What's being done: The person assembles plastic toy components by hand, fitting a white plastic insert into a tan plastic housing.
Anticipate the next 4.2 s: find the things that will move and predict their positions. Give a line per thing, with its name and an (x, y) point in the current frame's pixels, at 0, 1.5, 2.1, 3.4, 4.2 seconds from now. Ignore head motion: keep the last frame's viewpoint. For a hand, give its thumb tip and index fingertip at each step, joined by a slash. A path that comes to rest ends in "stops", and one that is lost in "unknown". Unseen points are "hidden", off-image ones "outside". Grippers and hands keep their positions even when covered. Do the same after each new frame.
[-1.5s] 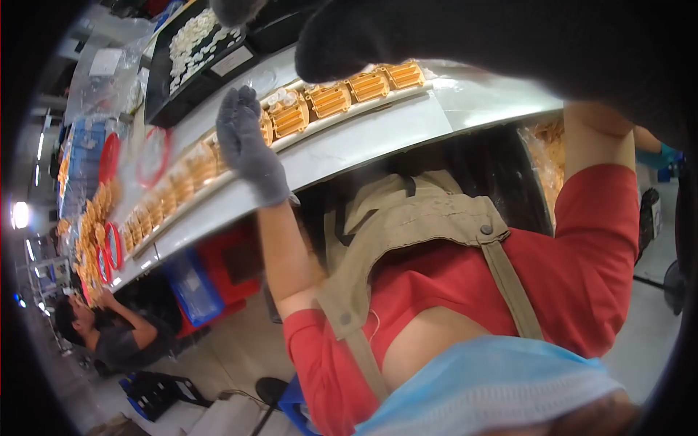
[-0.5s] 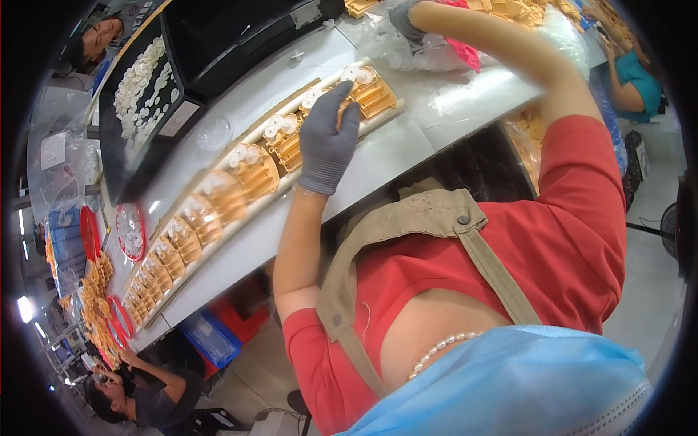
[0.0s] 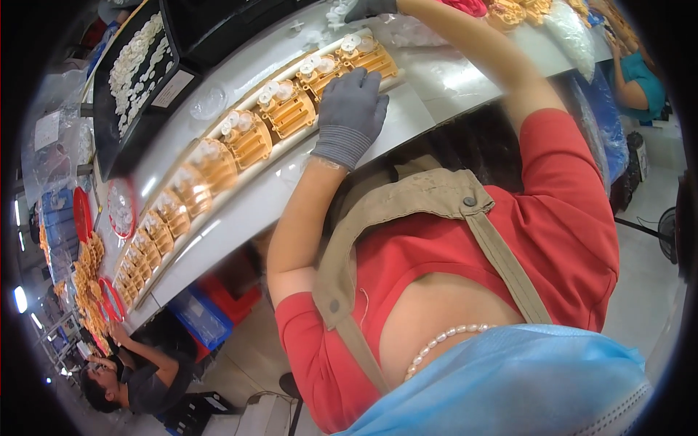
tan housing with white gears: (369, 58) (338, 85) (332, 95) (407, 100) (389, 108)
left hand: (380, 99)/(373, 78) (319, 81)/(332, 68) (306, 94)/(318, 77) (387, 87)/(405, 75) (365, 100)/(384, 84)
right hand: (348, 18)/outside (371, 39)/(358, 31) (381, 55)/(372, 50) (502, 96)/(505, 91) (477, 70)/(487, 56)

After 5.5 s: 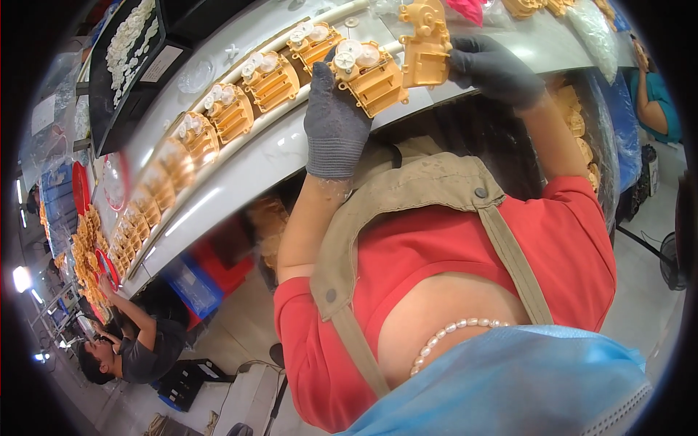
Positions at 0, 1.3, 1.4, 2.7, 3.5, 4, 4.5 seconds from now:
tan housing with white gears: (314, 46) (314, 46) (314, 46) (347, 34) (318, 29) (386, 59) (400, 79)
tan plastic housing cover: (424, 44) (385, 69) (383, 69) hidden hidden hidden hidden
left hand: (315, 65)/(347, 47) (404, 91)/(377, 56) (402, 90)/(375, 55) (343, 72)/(330, 54) (320, 36)/(292, 22) (377, 68)/(376, 40) (354, 50)/(395, 51)
right hand: (446, 50)/(437, 60) (386, 14)/(381, 36) (383, 14)/(378, 36) unknown

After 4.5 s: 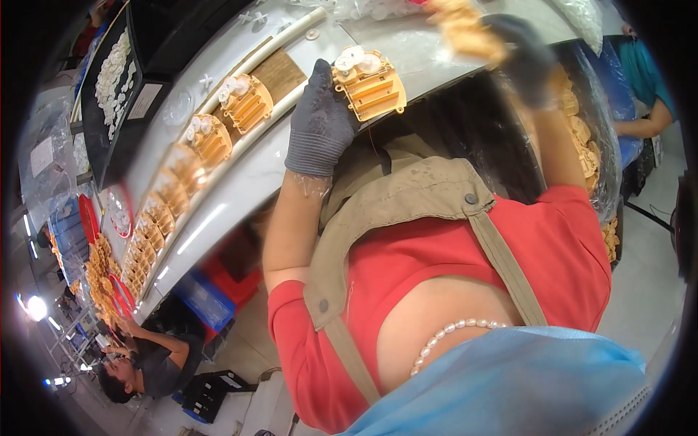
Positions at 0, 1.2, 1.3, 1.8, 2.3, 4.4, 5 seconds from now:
tan housing with white gears: (369, 84) (368, 79) (368, 83) (340, 83) (338, 95) hidden hidden
tan housing with white gears: (244, 104) (244, 104) (244, 104) (244, 104) (244, 104) (255, 95) (256, 78)
tan plastic housing cover: (467, 31) (374, 71) (373, 75) (337, 72) (335, 87) hidden hidden
left hand: (317, 62)/(362, 56) (393, 93)/(364, 56) (390, 93)/(364, 57) (335, 89)/(294, 56) (350, 100)/(327, 75) (255, 94)/(214, 86) (251, 81)/(254, 66)
right hand: (499, 42)/(496, 26) (375, 29)/(372, 40) (366, 28)/(366, 41) (360, 54)/(351, 35) (360, 101)/(345, 67) unknown

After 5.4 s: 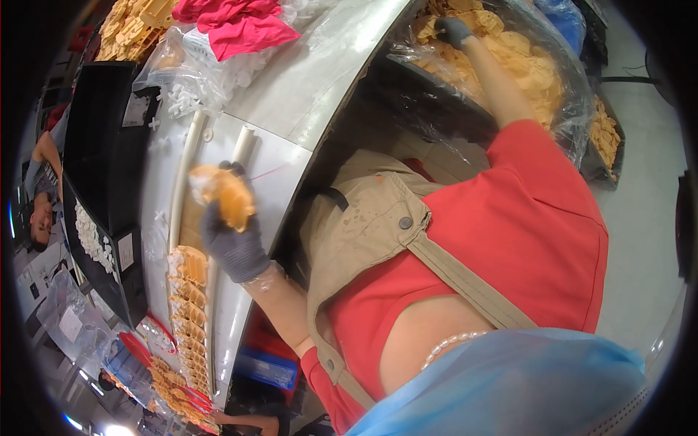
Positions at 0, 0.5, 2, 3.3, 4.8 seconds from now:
tan housing with white gears: (224, 194) (240, 178) (233, 222) (204, 238) hidden
tan housing with white gears: (188, 266) (188, 266) (188, 266) (188, 266) (187, 242)
tan plastic housing cover: hidden (372, 41) (243, 198) (212, 210) hidden
left hand: (224, 204)/(210, 180) (197, 203)/(216, 159) (205, 228)/(208, 185) (207, 233)/(176, 212) (194, 248)/(187, 250)
right hand: (437, 33)/(435, 25) (390, 43)/(373, 32) (277, 185)/(281, 178) (208, 171)/(194, 143) outside

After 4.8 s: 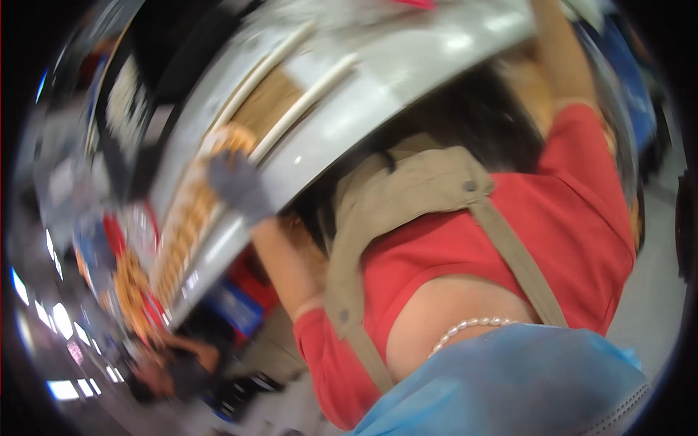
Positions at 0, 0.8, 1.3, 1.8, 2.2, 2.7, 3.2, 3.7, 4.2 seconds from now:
tan housing with white gears: (231, 143) (251, 113) (262, 100) (295, 112) (320, 117) (328, 120) (331, 117) (331, 120) (310, 98)
tan plastic housing cover: hidden hidden hidden (570, 27) (371, 59) (332, 110) (332, 108) (335, 111) (308, 89)
left hand: (236, 151)/(227, 151) (247, 127)/(216, 117) (254, 109)/(239, 96) (260, 120)/(272, 99) (279, 115)/(296, 93) (269, 112)/(307, 86) (327, 107)/(304, 85) (359, 120)/(323, 91) (301, 116)/(260, 78)

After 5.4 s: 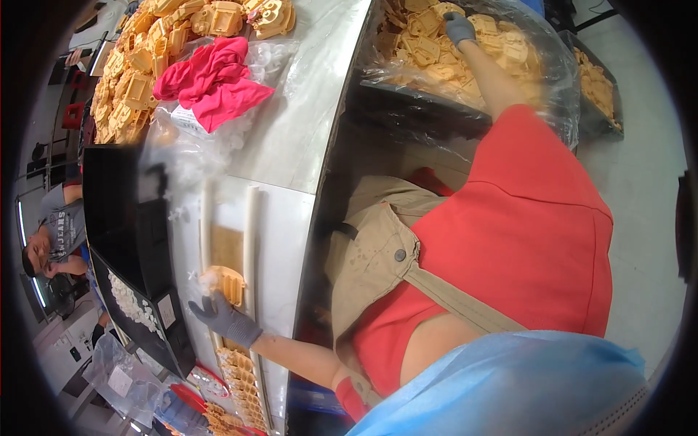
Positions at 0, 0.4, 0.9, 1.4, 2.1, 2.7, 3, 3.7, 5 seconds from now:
tan housing with white gears: (222, 284) (202, 300) (238, 260) (258, 270) (268, 265) (255, 277) (255, 284) (225, 294) hidden
tan housing with white gears: (232, 354) (232, 354) (232, 354) (232, 354) (232, 354) (232, 354) (232, 354) (232, 354) (224, 302)
tan plastic housing cover: hidden hidden hidden (318, 96) (272, 237) (260, 246) (261, 249) (227, 262) hidden
left hand: (214, 291)/(193, 299) (201, 309)/(196, 289) (230, 272)/(225, 241) (236, 268)/(232, 236) (251, 260)/(242, 235) (281, 241)/(242, 238) (283, 245)/(245, 243) (242, 269)/(206, 267) (231, 293)/(214, 303)
right hand: (444, 18)/(443, 13) (418, 26)/(419, 18) (414, 42)/(425, 39) (325, 75)/(301, 76) (267, 214)/(255, 201) (237, 239)/(235, 227) (221, 241)/(234, 232) (255, 258)/(220, 235) outside

